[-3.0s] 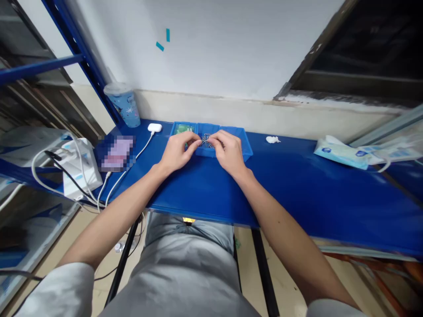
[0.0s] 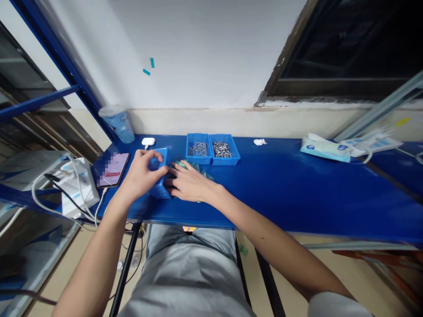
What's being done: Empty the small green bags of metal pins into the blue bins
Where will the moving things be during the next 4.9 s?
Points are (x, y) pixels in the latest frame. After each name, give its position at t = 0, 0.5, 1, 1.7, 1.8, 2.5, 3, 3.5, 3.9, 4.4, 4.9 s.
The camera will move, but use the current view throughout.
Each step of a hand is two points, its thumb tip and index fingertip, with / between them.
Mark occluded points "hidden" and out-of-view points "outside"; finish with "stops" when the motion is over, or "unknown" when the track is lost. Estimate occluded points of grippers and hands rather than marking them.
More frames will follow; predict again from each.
blue plastic bin: (161, 173) (157, 156) (175, 148) (172, 139) stops
bunch of green pin bags: (190, 170) (197, 180) (193, 185) stops
small green bag of pins: hidden hidden hidden hidden hidden (217, 154) (195, 138) (196, 145) stops
left hand: (165, 167)/(162, 161) (150, 148)/(148, 146) (168, 144)/(167, 143) (168, 138)/(164, 125) (172, 139)/(172, 128) (193, 153)/(197, 141) (192, 140)/(195, 139) (195, 148)/(189, 142) (190, 145)/(193, 142) (191, 144)/(190, 143) (191, 144)/(190, 143)
right hand: (168, 189)/(165, 186) (182, 194)/(177, 188) (221, 182)/(217, 179) (214, 208)/(210, 195) (215, 206)/(210, 198) (222, 140)/(224, 144) (204, 137)/(201, 138) (204, 147)/(204, 138) (207, 148)/(199, 140) (204, 146)/(204, 143) (204, 146)/(201, 146)

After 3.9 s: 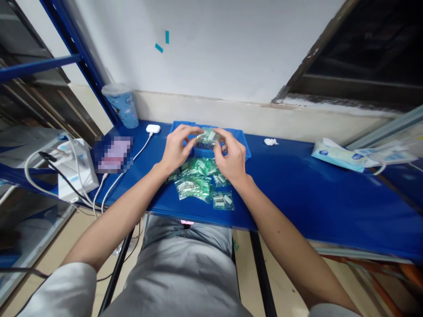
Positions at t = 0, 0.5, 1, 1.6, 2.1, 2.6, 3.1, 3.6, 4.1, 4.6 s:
right hand: (218, 142)/(211, 131) (215, 139)/(216, 135) (216, 138)/(212, 138) (221, 138)/(214, 134) (216, 138)/(217, 137) (221, 139)/(214, 134) (217, 138)/(217, 137) (218, 138)/(214, 139) (221, 138)/(213, 135) (217, 138)/(213, 139)

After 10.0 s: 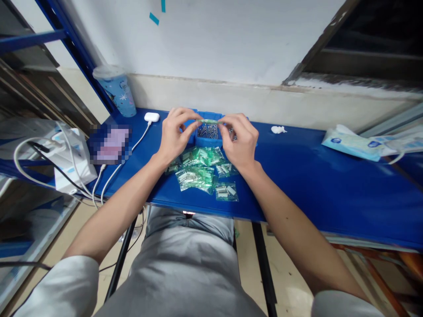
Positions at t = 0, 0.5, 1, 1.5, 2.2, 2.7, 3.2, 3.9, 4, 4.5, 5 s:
small green bag of pins: (209, 121) (210, 121) (209, 120) (209, 124) (188, 117) (182, 120) (182, 120) hidden hidden hidden hidden
small green bag of pins: hidden hidden hidden hidden hidden (196, 153) (199, 147) (206, 133) (209, 128) stops
left hand: (204, 120)/(202, 121) (198, 118)/(202, 119) (203, 121)/(201, 120) (199, 121)/(202, 122) (179, 105)/(176, 102) (189, 160)/(190, 152) (197, 143)/(188, 144) (209, 132)/(206, 132) (209, 132)/(207, 127) (201, 126)/(206, 125) (201, 123)/(202, 122)
right hand: (221, 124)/(216, 124) (224, 124)/(216, 122) (220, 124)/(218, 122) (222, 124)/(214, 125) (222, 124)/(216, 125) (205, 139)/(204, 144) (204, 140)/(204, 135) (208, 132)/(212, 142) (211, 130)/(213, 138) (217, 130)/(211, 121) (216, 126)/(211, 134)

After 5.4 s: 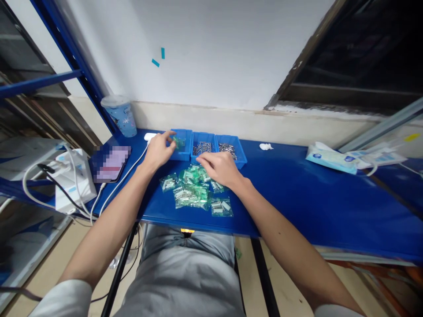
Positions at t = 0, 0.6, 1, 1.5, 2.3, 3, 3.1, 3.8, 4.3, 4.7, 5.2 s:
small green bag of pins: hidden hidden (187, 180) (204, 152) (202, 148) (201, 147) (202, 146) (180, 145) hidden hidden hidden
small green bag of pins: hidden hidden hidden hidden hidden hidden hidden hidden (190, 175) (189, 169) (200, 151)
left hand: (175, 140)/(176, 133) (184, 143)/(181, 155) (179, 136)/(182, 142) (200, 155)/(204, 151) (200, 151)/(196, 153) (200, 151)/(196, 149) (201, 150)/(194, 142) (175, 142)/(177, 143) (179, 143)/(179, 149) (187, 138)/(191, 142) (201, 154)/(190, 159)
right hand: (198, 158)/(198, 163) (178, 209)/(172, 182) (178, 187)/(176, 173) (206, 145)/(209, 144) (202, 151)/(201, 144) (204, 150)/(205, 139) (205, 149)/(207, 141) (197, 160)/(191, 161) (188, 179)/(193, 169) (191, 166)/(194, 166) (196, 154)/(201, 150)

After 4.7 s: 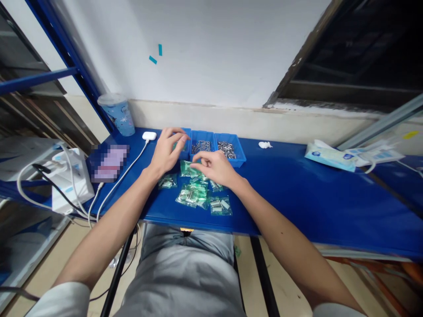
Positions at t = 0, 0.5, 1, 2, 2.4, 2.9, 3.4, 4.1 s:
small green bag of pins: (188, 168) (199, 150) (198, 148) (203, 149) (202, 142) (179, 139) (179, 139) hidden
small green bag of pins: hidden hidden hidden hidden (188, 170) (188, 170) (187, 170) (202, 145)
left hand: (185, 137)/(190, 141) (200, 152)/(189, 158) (199, 151)/(195, 152) (202, 152)/(192, 147) (191, 143)/(196, 140) (172, 128)/(169, 132) (176, 132)/(179, 138) (199, 150)/(200, 148)
right hand: (190, 165)/(193, 165) (195, 152)/(200, 148) (195, 151)/(201, 152) (205, 146)/(206, 141) (214, 146)/(203, 138) (191, 160)/(194, 167) (185, 175)/(186, 169) (207, 145)/(204, 147)

